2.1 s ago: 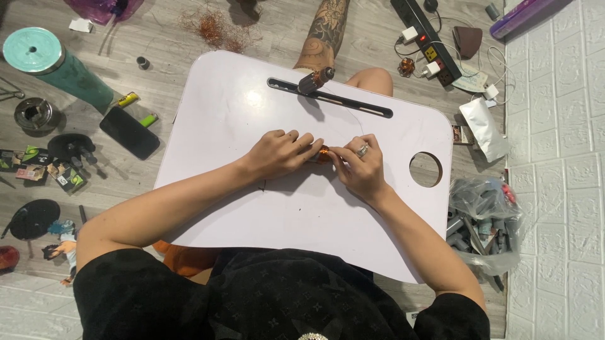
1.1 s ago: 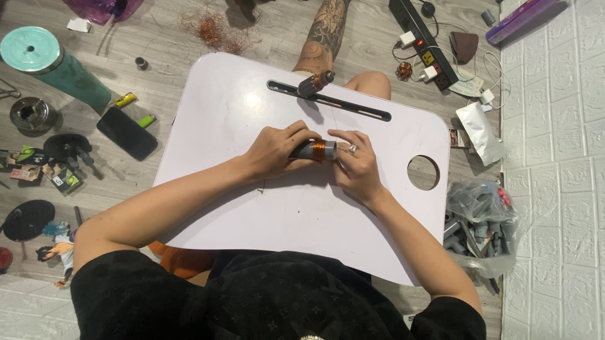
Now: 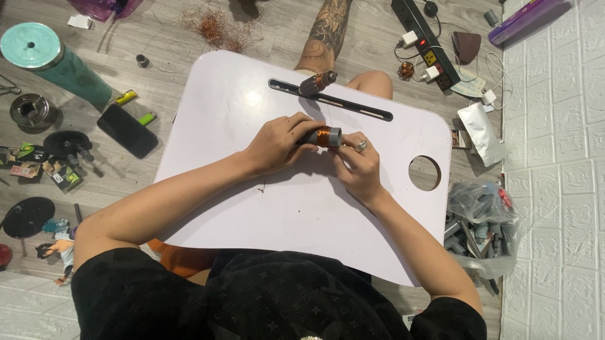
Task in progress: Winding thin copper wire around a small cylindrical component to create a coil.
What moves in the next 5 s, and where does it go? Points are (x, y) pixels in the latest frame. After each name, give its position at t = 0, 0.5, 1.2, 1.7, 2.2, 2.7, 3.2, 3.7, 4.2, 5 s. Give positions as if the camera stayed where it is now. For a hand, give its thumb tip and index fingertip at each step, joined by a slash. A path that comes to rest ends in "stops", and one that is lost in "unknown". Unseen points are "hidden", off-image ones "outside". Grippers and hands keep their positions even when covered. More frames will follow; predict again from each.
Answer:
gray plastic pipe with copper coil: (317, 136) (313, 138) (314, 122) (313, 123) (313, 109) (307, 103) (293, 65) (334, 41) (350, 88) (273, 81)
left hand: (318, 146)/(324, 123) (310, 145)/(314, 124) (311, 130)/(320, 109) (306, 131)/(314, 112) (307, 118)/(311, 98) (301, 111)/(304, 89) (304, 82)/(298, 53) (336, 47)/(328, 35) (342, 93)/(345, 70) (279, 91)/(263, 66)
right hand: (330, 148)/(328, 149) (322, 156)/(327, 127) (325, 158)/(339, 119) (326, 156)/(335, 119) (327, 151)/(337, 115) (325, 154)/(329, 119) (327, 155)/(327, 124) (327, 157)/(326, 128) (340, 145)/(337, 136) (312, 59)/(311, 60)

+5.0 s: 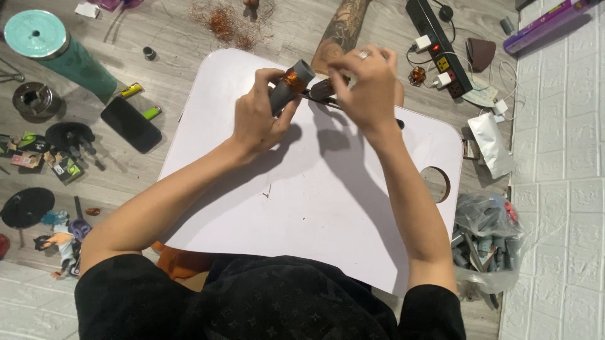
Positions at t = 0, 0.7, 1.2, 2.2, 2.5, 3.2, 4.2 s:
gray plastic pipe with copper coil: (289, 87) (284, 83) (305, 102) (293, 100) (263, 78) (279, 93) (251, 86)
left hand: (293, 98)/(280, 72) (288, 95)/(277, 73) (308, 111)/(298, 96) (304, 110)/(284, 90) (278, 88)/(256, 66) (296, 102)/(274, 81) (266, 92)/(240, 75)
right hand: (330, 66)/(329, 68) (338, 106)/(338, 105) (354, 94)/(353, 94) (351, 63)/(348, 62) (355, 94)/(353, 98) (343, 105)/(345, 104) (362, 76)/(357, 77)

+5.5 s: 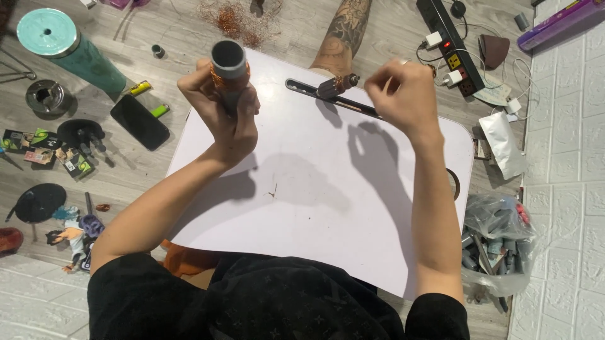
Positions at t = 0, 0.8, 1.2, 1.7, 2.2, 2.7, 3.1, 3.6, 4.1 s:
gray plastic pipe with copper coil: (230, 76) (151, 49) (215, 48) (270, 72) (156, 51) (180, 48) (116, 50) (114, 57) (183, 59)
left hand: (247, 84)/(219, 67) (163, 58)/(135, 42) (232, 68)/(207, 43) (278, 85)/(264, 58) (168, 63)/(143, 39) (191, 59)/(170, 37) (122, 65)/(112, 41) (118, 72)/(108, 48) (190, 73)/(171, 48)
right hand: (371, 86)/(369, 87) (342, 80)/(337, 85) (359, 60)/(354, 54) (346, 113)/(342, 111) (327, 98)/(318, 92) (338, 85)/(328, 75) (332, 89)/(338, 93) (337, 77)/(335, 73) (364, 64)/(364, 64)

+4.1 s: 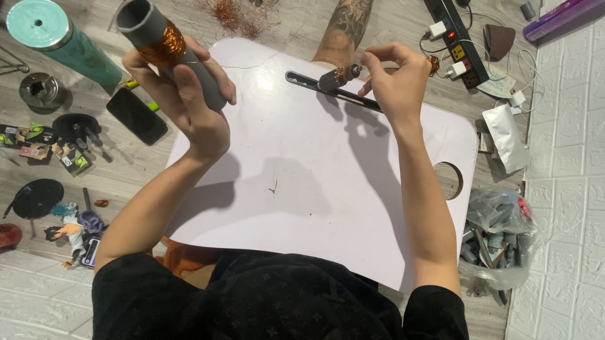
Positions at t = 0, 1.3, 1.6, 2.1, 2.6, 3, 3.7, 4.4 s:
gray plastic pipe with copper coil: (174, 55) (98, 58) (137, 52) (157, 56) (159, 57) (160, 60) (176, 56) (173, 55)
left hand: (181, 69)/(161, 44) (98, 79)/(104, 43) (141, 68)/(126, 41) (162, 71)/(140, 38) (163, 69)/(144, 41) (167, 70)/(149, 44) (183, 70)/(162, 41) (183, 71)/(163, 43)
right hand: (364, 57)/(364, 58) (342, 66)/(340, 69) (360, 58)/(360, 59) (373, 57)/(372, 55) (349, 96)/(343, 90) (348, 85)/(342, 66) (361, 52)/(359, 52) (357, 52)/(354, 52)

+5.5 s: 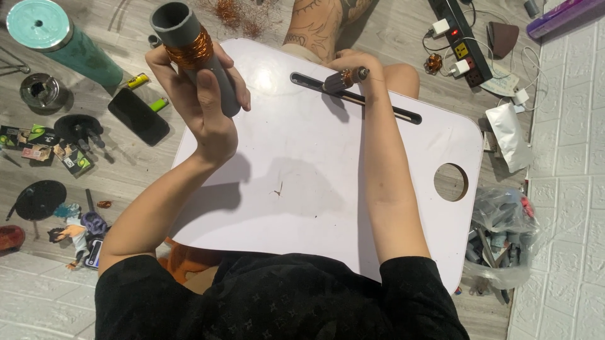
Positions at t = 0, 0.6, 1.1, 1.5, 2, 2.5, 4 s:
gray plastic pipe with copper coil: (197, 59) (201, 61) (208, 59) (217, 59) (320, 132) (351, 160) (346, 171)
left hand: (206, 72)/(187, 46) (212, 74)/(193, 50) (218, 74)/(200, 51) (228, 74)/(210, 48) (329, 148)/(324, 114) (358, 176)/(359, 143) (350, 188)/(359, 162)
right hand: (329, 69)/(333, 68) (327, 67)/(335, 55) (328, 68)/(333, 50) (321, 64)/(335, 49) (397, 128)/(419, 103) (360, 181)/(353, 181) (364, 174)/(363, 183)

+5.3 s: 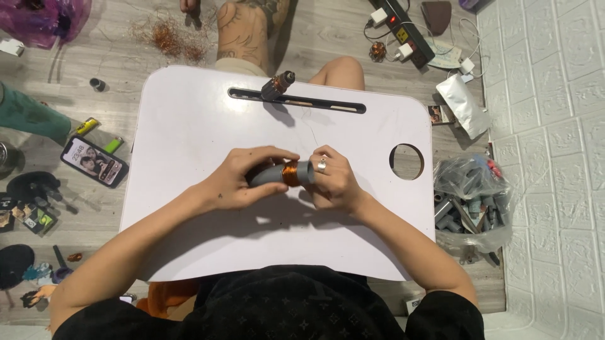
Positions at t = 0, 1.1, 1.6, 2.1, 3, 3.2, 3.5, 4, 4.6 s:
gray plastic pipe with copper coil: (281, 174) (280, 151) (280, 183) (282, 170) (282, 146) (275, 147) (276, 134) (269, 127) (269, 129)
left hand: (287, 185)/(295, 156) (281, 158)/(290, 133) (275, 186)/(282, 167) (274, 175)/(279, 158) (278, 150)/(285, 139) (274, 150)/(284, 139) (274, 139)/(282, 120) (278, 137)/(273, 104) (275, 145)/(272, 111)
right hand: (299, 173)/(295, 179) (297, 153)/(292, 151) (291, 159)/(289, 161) (295, 161)/(288, 167) (317, 140)/(312, 123) (307, 152)/(287, 141) (298, 153)/(284, 145) (293, 164)/(290, 152) (291, 165)/(280, 153)

